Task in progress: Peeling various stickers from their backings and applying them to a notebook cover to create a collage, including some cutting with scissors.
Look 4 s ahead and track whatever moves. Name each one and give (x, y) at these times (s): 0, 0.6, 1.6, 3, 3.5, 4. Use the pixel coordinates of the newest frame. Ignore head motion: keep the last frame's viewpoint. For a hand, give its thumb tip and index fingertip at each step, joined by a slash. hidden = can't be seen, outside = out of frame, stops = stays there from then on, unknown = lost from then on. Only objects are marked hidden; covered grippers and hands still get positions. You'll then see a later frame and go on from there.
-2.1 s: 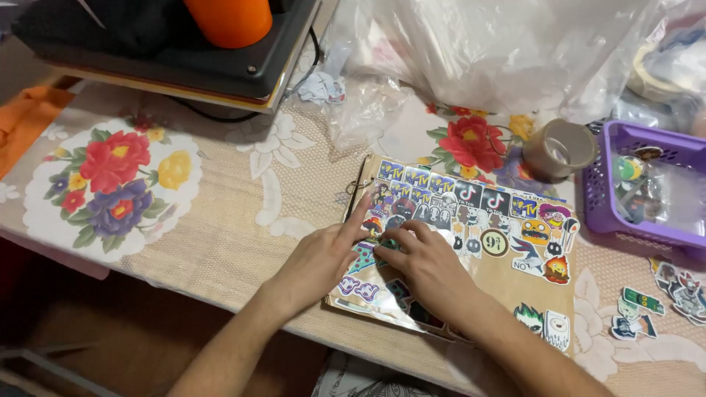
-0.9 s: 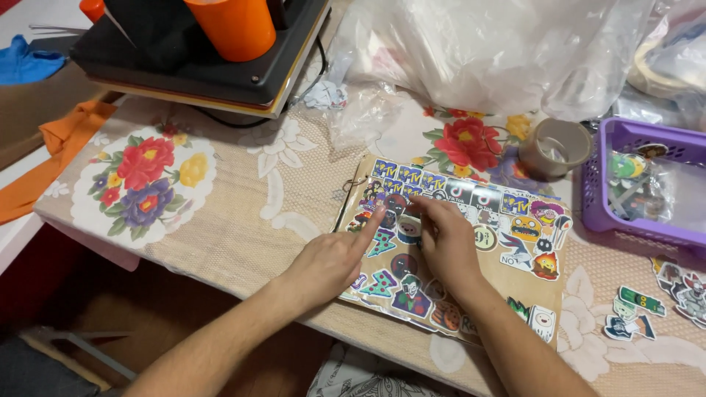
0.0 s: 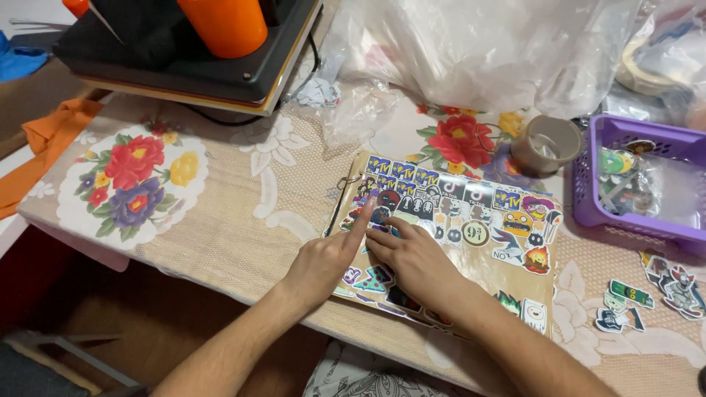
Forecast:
left hand: (341, 244)/(371, 207) (355, 254)/(376, 248) (356, 232)/(348, 165) (334, 187)/(314, 130) (349, 252)/(364, 209) (323, 271)/(300, 242)
right hand: (389, 253)/(366, 243) (365, 241)/(364, 230) (382, 221)/(384, 212) (376, 258)/(364, 245) (402, 241)/(389, 230) (417, 262)/(411, 255)

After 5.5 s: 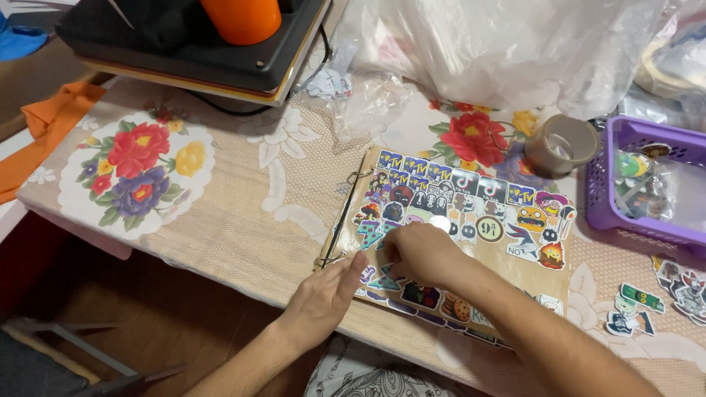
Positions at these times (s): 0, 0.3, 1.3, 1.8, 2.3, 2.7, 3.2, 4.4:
teal lightning bolt sticker: (383, 278) (384, 279) (321, 225) (341, 221) (340, 221) (319, 211) (335, 224) (341, 229)
purple and white lettering sticker: (366, 273) (366, 273) (366, 273) (343, 268) (335, 274) (345, 238) (345, 251) (347, 246)
left hand: (360, 278)/(368, 240) (365, 279)/(374, 243) (314, 228)/(275, 185) (330, 222)/(301, 179) (330, 224)/(296, 180) (314, 215)/(273, 177) (324, 224)/(291, 181) (336, 234)/(303, 188)
right hand: (396, 274)/(396, 265) (394, 270)/(400, 269) (355, 246)/(358, 235) (358, 278)/(363, 263) (354, 273)/(354, 270) (354, 238)/(355, 235) (352, 249)/(363, 237) (342, 282)/(350, 264)

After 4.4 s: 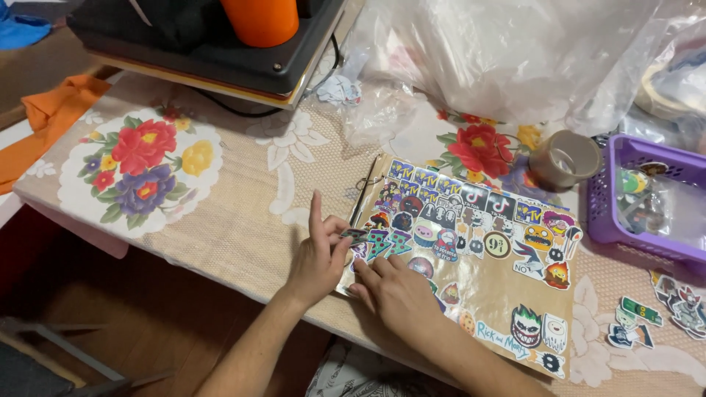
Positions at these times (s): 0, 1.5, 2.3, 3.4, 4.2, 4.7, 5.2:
teal lightning bolt sticker: (353, 236) (377, 268) (373, 270) hidden hidden (386, 269) (386, 269)
round dark red Deadpool sticker: (420, 268) hidden hidden (427, 263) (424, 270) (438, 247) (411, 259)
left hand: (348, 241)/(318, 193) (356, 297)/(343, 279) (347, 296)/(318, 279) (419, 299)/(424, 213) (418, 297)/(424, 211) (411, 291)/(377, 184) (387, 291)/(375, 239)
right hand: (352, 289)/(360, 271) (386, 263)/(389, 260) (382, 263)/(390, 264) (421, 274)/(427, 260) (425, 266)/(426, 266) (435, 242)/(438, 238) (404, 253)/(403, 252)

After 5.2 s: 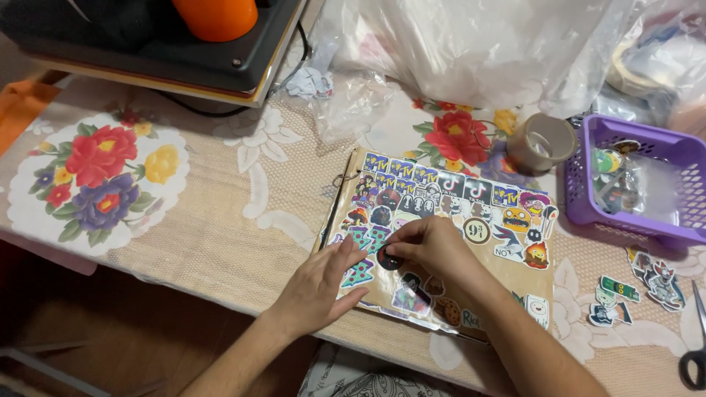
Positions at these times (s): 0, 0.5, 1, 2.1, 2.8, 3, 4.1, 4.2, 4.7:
left hand: (368, 290)/(350, 239) (368, 286)/(360, 250) (384, 300)/(376, 250) (386, 297)/(389, 203) (427, 314)/(436, 222) (429, 313)/(434, 220) (363, 292)/(338, 249) (363, 292)/(338, 248) (379, 312)/(376, 264)
right hand: (383, 249)/(382, 249) (382, 248)/(392, 238) (453, 256)/(457, 252) (406, 250)/(411, 243) (437, 286)/(440, 275) (437, 285)/(441, 276) (387, 253)/(388, 255) (388, 252)/(388, 251) (384, 260)/(386, 250)

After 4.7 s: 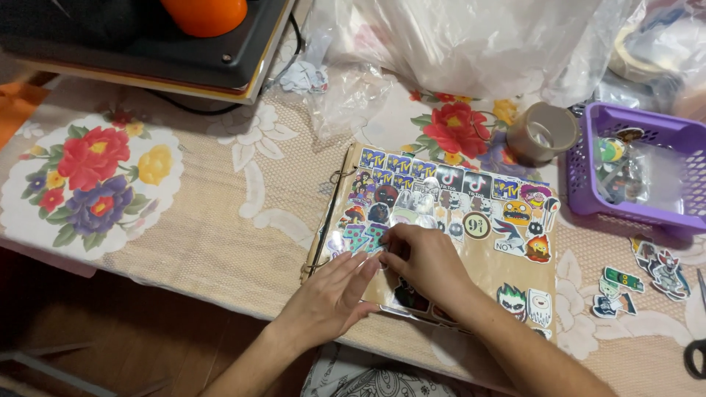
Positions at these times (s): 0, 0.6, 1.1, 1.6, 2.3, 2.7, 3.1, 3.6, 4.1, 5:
Joker in purple suit sticker: (411, 296) (408, 289) (411, 292) (384, 282) (387, 290) stops
orange cookie sticker: (448, 307) (448, 307) (448, 307) (448, 307) (448, 307) (448, 307) (445, 305) (446, 307) (449, 294) (406, 269)
left hand: (381, 309)/(376, 261) (396, 303)/(414, 213) (384, 306)/(413, 215) (354, 269)/(372, 182) (378, 302)/(390, 204) (431, 317)/(458, 227) (426, 324)/(464, 252) (423, 326)/(465, 242) (444, 281)/(439, 184) (381, 292)/(380, 249)
right hand: (384, 256)/(386, 246) (407, 300)/(416, 269) (417, 286)/(418, 283) (384, 276)/(391, 270) (406, 268)/(417, 246) (453, 311)/(459, 290) (448, 307)/(453, 299) (455, 303)/(459, 303) (460, 297)/(463, 294) (409, 261)/(415, 263)

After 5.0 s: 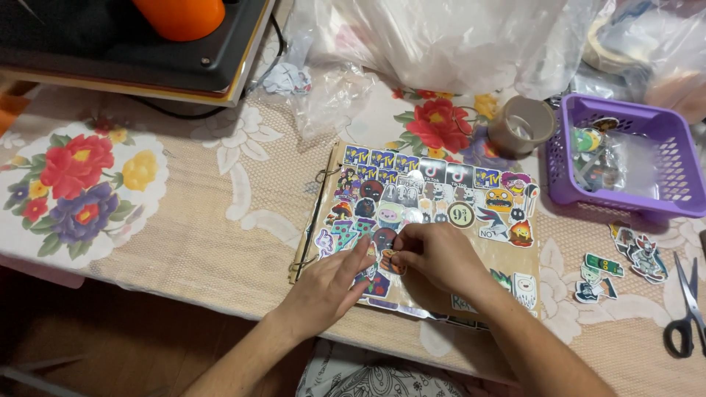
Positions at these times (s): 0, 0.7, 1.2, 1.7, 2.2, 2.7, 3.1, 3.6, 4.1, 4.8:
white Finn cartoon sticker: (525, 290) (525, 290) (524, 291) (525, 285) (524, 289) (535, 293) (451, 253) (411, 247) hidden hidden
left hand: (369, 285)/(364, 242) (387, 283)/(398, 229) (498, 311)/(536, 228) (493, 315)/(526, 221) (493, 313)/(525, 224) (498, 311)/(522, 213) (399, 234)/(374, 159) (388, 281)/(383, 235) (409, 287)/(415, 224) (490, 322)/(524, 227)
right hand: (396, 254)/(402, 256) (510, 228)/(521, 233) (503, 306)/(510, 276) (516, 300)/(524, 272) (526, 297)/(531, 281) (536, 292)/(540, 292) (461, 249)/(456, 238) (410, 241)/(410, 230) (468, 228)/(479, 207) (504, 304)/(510, 277)

